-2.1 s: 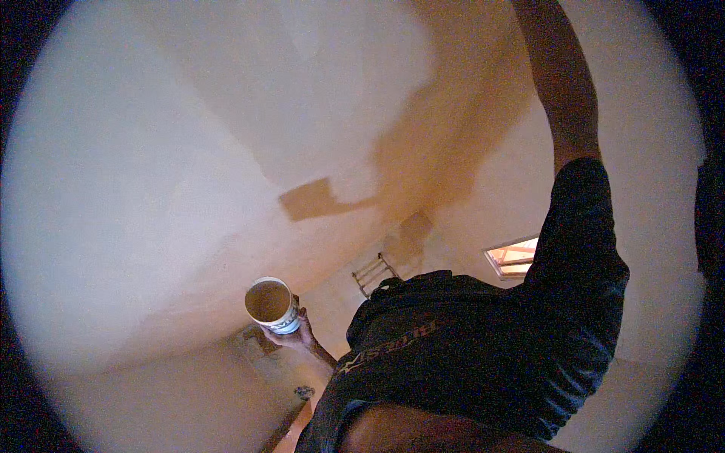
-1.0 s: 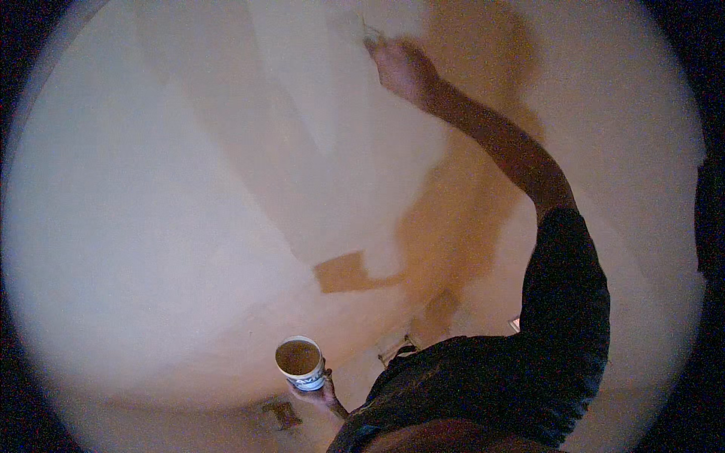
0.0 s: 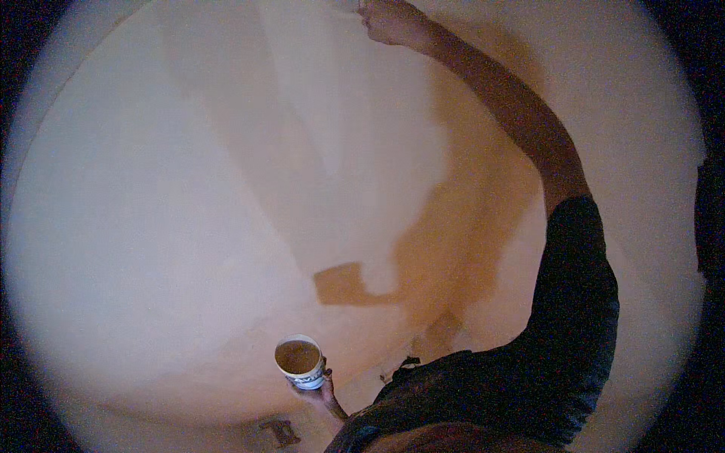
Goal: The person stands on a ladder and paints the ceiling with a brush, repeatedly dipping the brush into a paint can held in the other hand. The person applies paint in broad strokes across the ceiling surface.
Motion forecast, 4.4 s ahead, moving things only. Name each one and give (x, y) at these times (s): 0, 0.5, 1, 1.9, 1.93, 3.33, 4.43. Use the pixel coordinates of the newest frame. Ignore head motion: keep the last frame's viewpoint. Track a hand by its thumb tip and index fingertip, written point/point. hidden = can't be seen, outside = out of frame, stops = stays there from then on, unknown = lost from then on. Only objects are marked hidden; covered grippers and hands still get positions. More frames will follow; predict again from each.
white and gray Avitex paint can: (300, 361) (300, 362) (302, 362) (300, 367) (300, 366) (289, 400) (309, 395)
paintbrush with orange-tipped handle: (357, 10) (373, 21) (368, 66) (375, 172) (375, 187) (410, 220) (354, 275)
left hand: (286, 379)/(295, 356) (286, 380)/(296, 356) (287, 375)/(298, 351) (289, 380)/(297, 357) (287, 381)/(296, 357) (287, 413)/(297, 380) (302, 404)/(308, 377)
right hand: (368, 28)/(379, 21) (367, 23)/(386, 29) (377, 70)/(375, 89) (372, 191)/(376, 206) (374, 205)/(379, 219) (416, 237)/(416, 234) (367, 284)/(370, 285)

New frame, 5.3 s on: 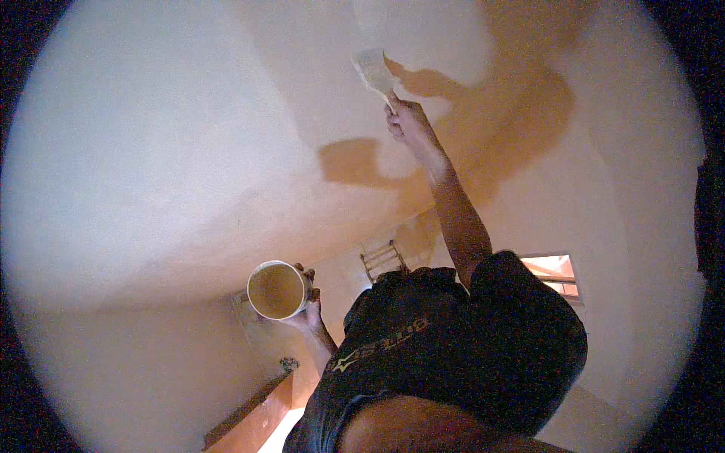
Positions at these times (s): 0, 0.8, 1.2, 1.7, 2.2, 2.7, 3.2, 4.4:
white and gray Avitex paint can: (279, 290) (312, 245) (327, 251) (340, 254) (356, 220) (355, 215) (355, 211) (285, 268)
paintbrush with orange-tipped handle: (382, 84) (387, 190) (353, 252) (373, 236) (400, 163) (412, 175) (430, 174) (340, 112)
left hand: (267, 306)/(281, 269) (279, 266)/(293, 240) (288, 268)/(308, 238) (293, 272)/(315, 240) (309, 239)/(334, 212) (302, 229)/(332, 206) (303, 218)/(335, 200) (268, 280)/(281, 259)
right hand: (385, 83)/(385, 106) (418, 192)/(397, 172) (388, 256)/(370, 247) (395, 232)/(388, 201) (402, 152)/(425, 125) (403, 186)/(416, 151) (415, 191)/(426, 165) (334, 99)/(327, 81)

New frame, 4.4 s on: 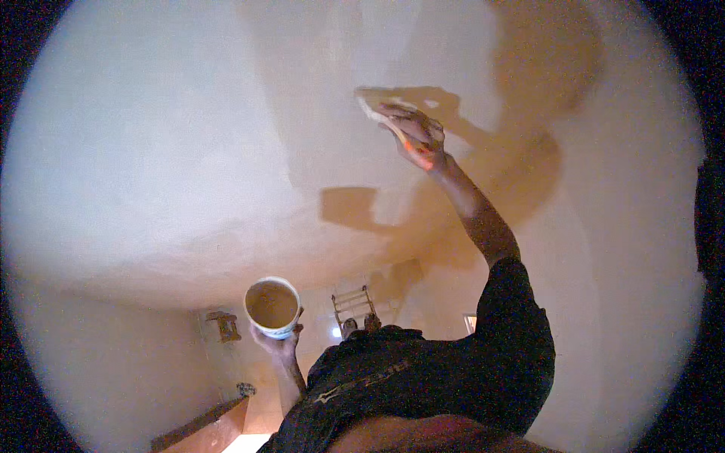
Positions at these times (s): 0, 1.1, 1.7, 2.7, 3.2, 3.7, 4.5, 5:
white and gray Avitex paint can: (273, 307) (241, 276) (253, 301) (257, 323) (258, 322) (261, 324) stops
paintbrush with orange-tipped handle: (393, 127) (386, 56) (441, 64) (446, 45) (387, 110) (416, 43) (414, 54) (419, 103)
left hand: (251, 319)/(269, 294) (231, 289)/(245, 266) (244, 316)/(257, 289) (250, 341)/(261, 310) (251, 340)/(263, 309) (254, 343)/(263, 309) (254, 340)/(264, 306) (258, 339)/(269, 307)
right hand: (388, 108)/(388, 83) (368, 44)/(372, 41) (410, 65)/(416, 57) (428, 48)/(426, 36) (382, 95)/(378, 78) (412, 23)/(413, 3) (406, 43)/(416, 39) outside

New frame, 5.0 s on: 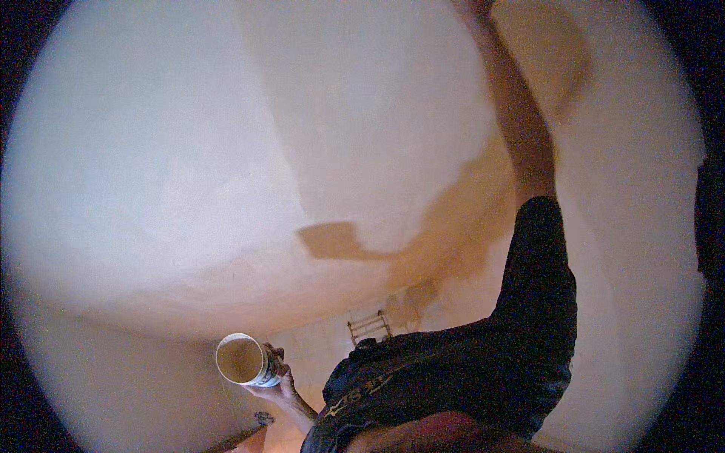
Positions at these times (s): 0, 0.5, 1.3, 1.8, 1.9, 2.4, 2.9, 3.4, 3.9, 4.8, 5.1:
white and gray Avitex paint can: (247, 360) (263, 327) (282, 297) (279, 296) (280, 297) (283, 289) (286, 282) (283, 281) (288, 302) (259, 304) (263, 306)
paintbrush with orange-tipped handle: (368, 113) (376, 174) (269, 270) (266, 298) (261, 301) (268, 275) (274, 253) (309, 198) (387, 142) hidden hidden
left hand: (239, 377)/(252, 345) (244, 347)/(265, 319) (243, 313)/(269, 290) (245, 312)/(272, 290) (246, 312)/(273, 290) (249, 303)/(281, 280) (250, 298)/(282, 274) (253, 295)/(282, 273) (264, 315)/(289, 295) (252, 320)/(261, 295) (256, 327)/(265, 296)
right hand: outside (356, 199)/(359, 175) (264, 296)/(262, 278) (271, 316)/(266, 298) (268, 316)/(263, 299) (273, 292)/(270, 275) (271, 275)/(269, 255) (309, 196)/(309, 174) (358, 141)/(379, 122) (350, 26)/(345, 16) outside

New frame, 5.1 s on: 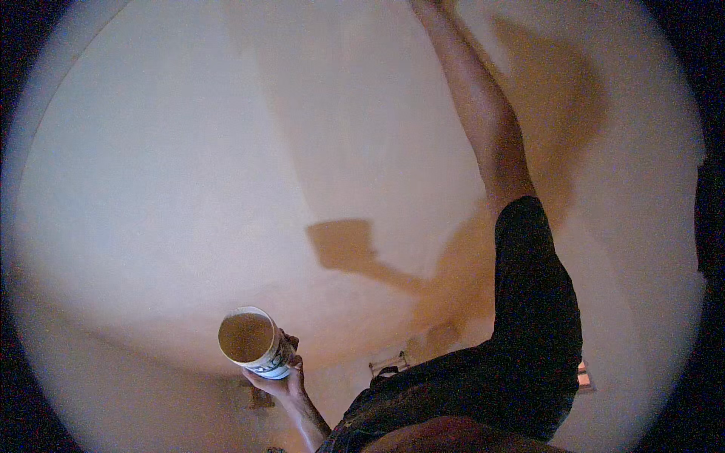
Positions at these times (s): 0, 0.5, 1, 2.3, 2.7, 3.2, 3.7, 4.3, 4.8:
white and gray Avitex paint can: (256, 343) (255, 346) (262, 326) (260, 329) (270, 304) (270, 306) (272, 278) (285, 277) (278, 270)
paintbrush with orange-tipped handle: hidden hidden outside outside (320, 125) (261, 306) (254, 214) (272, 220) (298, 205)
left hand: (243, 367)/(262, 331) (241, 365)/(257, 330) (249, 347)/(266, 318) (244, 350)/(269, 311) (244, 328)/(271, 297) (236, 322)/(261, 293) (233, 299)/(268, 271) (246, 295)/(277, 270) (242, 284)/(271, 258)
right hand: outside outside outside outside (303, 157)/(299, 135) (269, 304)/(252, 303) (250, 234)/(247, 219) (261, 249)/(255, 232) (301, 198)/(300, 193)

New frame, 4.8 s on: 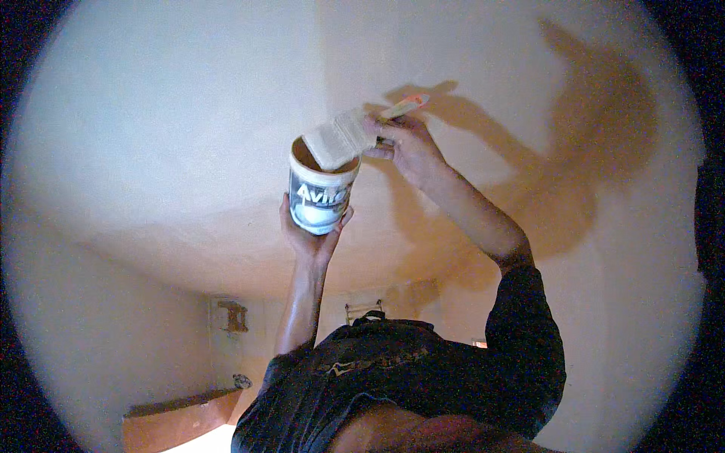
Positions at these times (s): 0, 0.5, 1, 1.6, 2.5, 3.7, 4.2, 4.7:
white and gray Avitex paint can: (322, 186) (337, 158) (305, 204) (233, 311) (238, 308) (225, 325) (225, 333) (226, 342)
paintbrush with orange-tipped handle: (364, 127) (413, 90) hidden hidden (478, 55) hidden hidden (353, 143)
left hand: (283, 194)/(316, 174) (295, 166)/(332, 145) (270, 216)/(301, 195) (221, 322)/(232, 303) (239, 316)/(243, 297) (222, 336)/(230, 309) (222, 343)/(227, 317) (230, 341)/(230, 326)
right hand: (371, 120)/(366, 117) (407, 92)/(414, 84) (488, 27)/(487, 21) (454, 53)/(462, 40) (471, 51)/(473, 49) (376, 96)/(377, 89) (377, 110)/(375, 97) (351, 146)/(344, 141)

